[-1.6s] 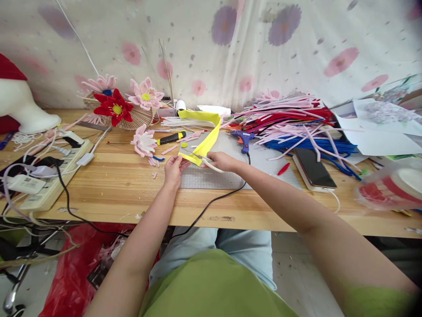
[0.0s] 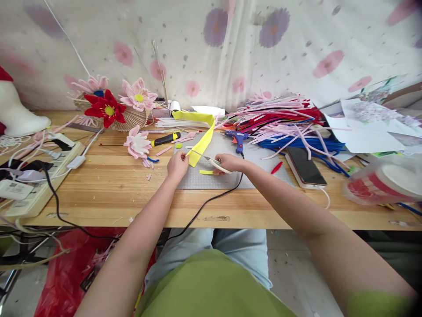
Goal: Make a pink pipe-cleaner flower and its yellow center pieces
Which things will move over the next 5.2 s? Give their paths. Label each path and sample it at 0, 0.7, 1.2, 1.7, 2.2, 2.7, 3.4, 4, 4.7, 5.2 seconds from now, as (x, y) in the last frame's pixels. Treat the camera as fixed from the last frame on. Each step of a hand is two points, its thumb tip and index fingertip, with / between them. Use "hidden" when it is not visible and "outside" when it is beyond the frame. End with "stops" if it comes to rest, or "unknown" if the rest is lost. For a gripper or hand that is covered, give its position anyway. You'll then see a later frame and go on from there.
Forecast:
white-handled scissors: (212, 162) (205, 137) (202, 140) (224, 165) (216, 165) (215, 164) (214, 164) (211, 163) (210, 163) (205, 162)
left hand: (189, 157)/(187, 157) (188, 156)/(186, 157) (185, 157)/(183, 159) (189, 155)/(188, 153) (191, 154)/(188, 155) (190, 156)/(188, 156) (187, 158)/(188, 158) (187, 158)/(188, 158) (182, 158)/(181, 159) (180, 157)/(179, 159)
right hand: (214, 174)/(217, 166) (195, 142)/(203, 140) (194, 144)/(201, 146) (223, 168)/(227, 170) (210, 164)/(220, 169) (209, 163)/(218, 174) (207, 164)/(217, 172) (206, 164)/(214, 173) (205, 168)/(212, 170) (201, 166)/(209, 171)

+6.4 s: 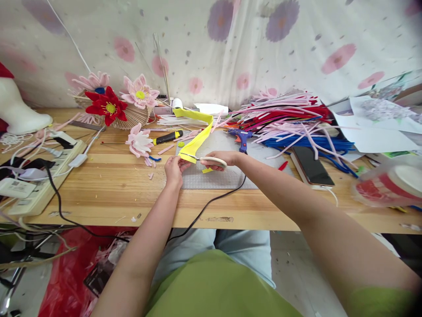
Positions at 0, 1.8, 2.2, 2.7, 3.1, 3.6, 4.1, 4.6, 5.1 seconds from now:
white-handled scissors: (204, 159) (299, 84) (216, 145) (204, 151) (211, 150) (210, 149) (211, 148) (208, 153) (209, 157)
long yellow felt sheet: (206, 129) (280, 91) (287, 92) stops
small yellow felt strip: (187, 158) (181, 155) (178, 155) (181, 153) (184, 157) (191, 157) (181, 157) stops
left hand: (181, 156)/(180, 158) (176, 151)/(175, 154) (174, 151)/(173, 153) (178, 151)/(177, 152) (180, 152)/(179, 154) (187, 154)/(185, 156) (176, 149)/(181, 152) (186, 153)/(185, 152) (188, 154)/(186, 152)
right hand: (199, 164)/(208, 168) (283, 92)/(291, 90) (220, 147)/(221, 145) (201, 155)/(207, 149) (212, 153)/(215, 145) (216, 154)/(216, 148) (214, 151)/(218, 149) (204, 160)/(208, 158) (206, 155)/(208, 166)

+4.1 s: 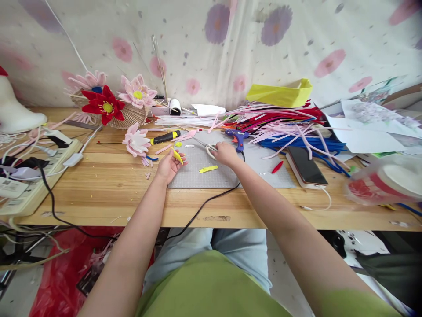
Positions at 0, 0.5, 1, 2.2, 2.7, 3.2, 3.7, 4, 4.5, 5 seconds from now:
white-handled scissors: (208, 148) (205, 152) (205, 156) (209, 157) (208, 156) (210, 155) (204, 141) (194, 142) (200, 143) (200, 146)
small yellow felt strip: (178, 157) (179, 158) (181, 158) (182, 155) (185, 155) (187, 155) (186, 155) (187, 158) (187, 154) (185, 149)
left hand: (174, 148)/(178, 151) (183, 153)/(182, 152) (185, 153)/(183, 151) (184, 155)/(183, 146) (187, 156)/(181, 142) (188, 157)/(181, 144) (189, 156)/(182, 145) (189, 156)/(183, 146) (184, 158)/(188, 144) (187, 153)/(186, 149)
right hand: (211, 151)/(215, 149) (201, 159)/(205, 158) (203, 155)/(204, 165) (206, 151)/(209, 167) (205, 147)/(205, 165) (207, 147)/(210, 164) (194, 150)/(201, 147) (185, 153)/(193, 147) (188, 144)/(193, 146) (188, 147)/(189, 150)

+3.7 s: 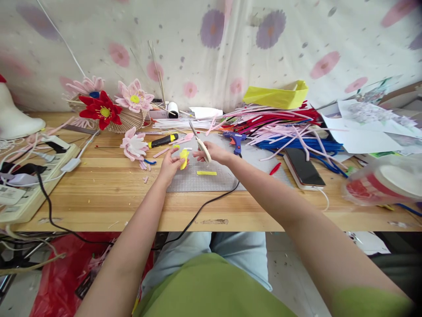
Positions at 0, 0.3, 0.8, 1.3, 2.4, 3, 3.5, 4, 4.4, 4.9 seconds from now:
white-handled scissors: (201, 144) (192, 145) (197, 147) (197, 150) (199, 159) (199, 160) (199, 159) (199, 158) (210, 149) (226, 150)
small yellow felt strip: (184, 158) (185, 161) (185, 158) (183, 152) (173, 157) (172, 156) (174, 155) (176, 155) (177, 157) (197, 159)
left hand: (186, 159)/(179, 149) (186, 160)/(181, 150) (182, 161)/(186, 147) (184, 156)/(184, 153) (170, 149)/(175, 153) (169, 149)/(176, 153) (173, 150)/(176, 156) (178, 150)/(177, 155) (180, 152)/(178, 156) (199, 158)/(196, 160)
right hand: (191, 153)/(199, 151) (183, 156)/(191, 150) (186, 148)/(190, 150) (186, 150)/(187, 153) (196, 154)/(197, 171) (196, 155)/(198, 172) (196, 154)/(198, 171) (197, 152)/(197, 168) (208, 147)/(208, 155) (221, 152)/(226, 153)

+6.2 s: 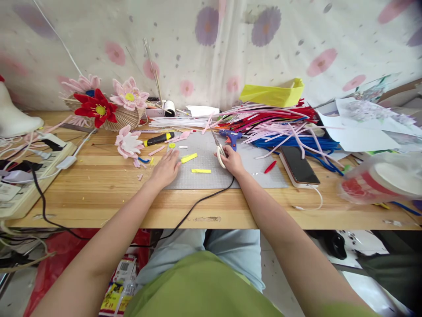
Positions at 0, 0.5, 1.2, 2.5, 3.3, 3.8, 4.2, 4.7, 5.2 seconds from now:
white-handled scissors: (219, 151) (220, 151) (219, 151) (195, 161) (193, 158) (199, 149) (191, 147) (183, 144) (189, 149)
small yellow felt strip: (201, 171) (201, 171) (200, 166) (170, 154) (171, 154) (170, 154) (171, 151) (174, 150) (180, 156)
left hand: (179, 163)/(179, 152) (189, 160)/(188, 156) (200, 169)/(200, 164) (170, 152)/(174, 152) (174, 152)/(175, 155) (169, 150)/(172, 150) (169, 149)/(173, 146) (167, 152)/(167, 145) (182, 161)/(185, 155)
right hand: (215, 153)/(219, 153) (216, 153)/(220, 154) (216, 154)/(220, 153) (192, 155)/(193, 172) (192, 153)/(192, 169) (195, 147)/(198, 156) unknown

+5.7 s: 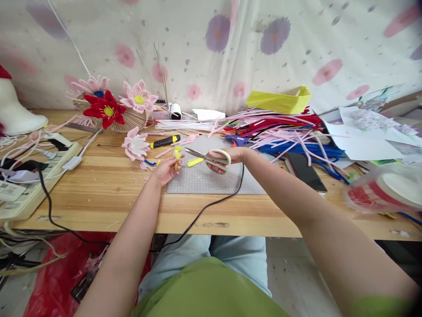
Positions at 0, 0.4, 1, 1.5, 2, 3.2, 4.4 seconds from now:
white-handled scissors: (210, 158) (207, 159) (201, 164) (202, 164) (201, 163) (219, 150) (227, 158)
small yellow felt strip: (177, 156) (174, 156) (174, 155) (175, 155) (176, 154) (177, 154) (195, 158)
left hand: (179, 159)/(184, 156) (174, 154)/(181, 156) (174, 152)/(177, 155) (174, 152)/(177, 156) (176, 153)/(176, 156) (177, 153)/(178, 153) (193, 156)/(195, 157)
right hand: (208, 152)/(210, 167) (206, 147)/(205, 170) (201, 153)/(202, 173) (201, 152)/(202, 173) (202, 151)/(202, 173) (214, 153)/(221, 155) (197, 152)/(203, 146)

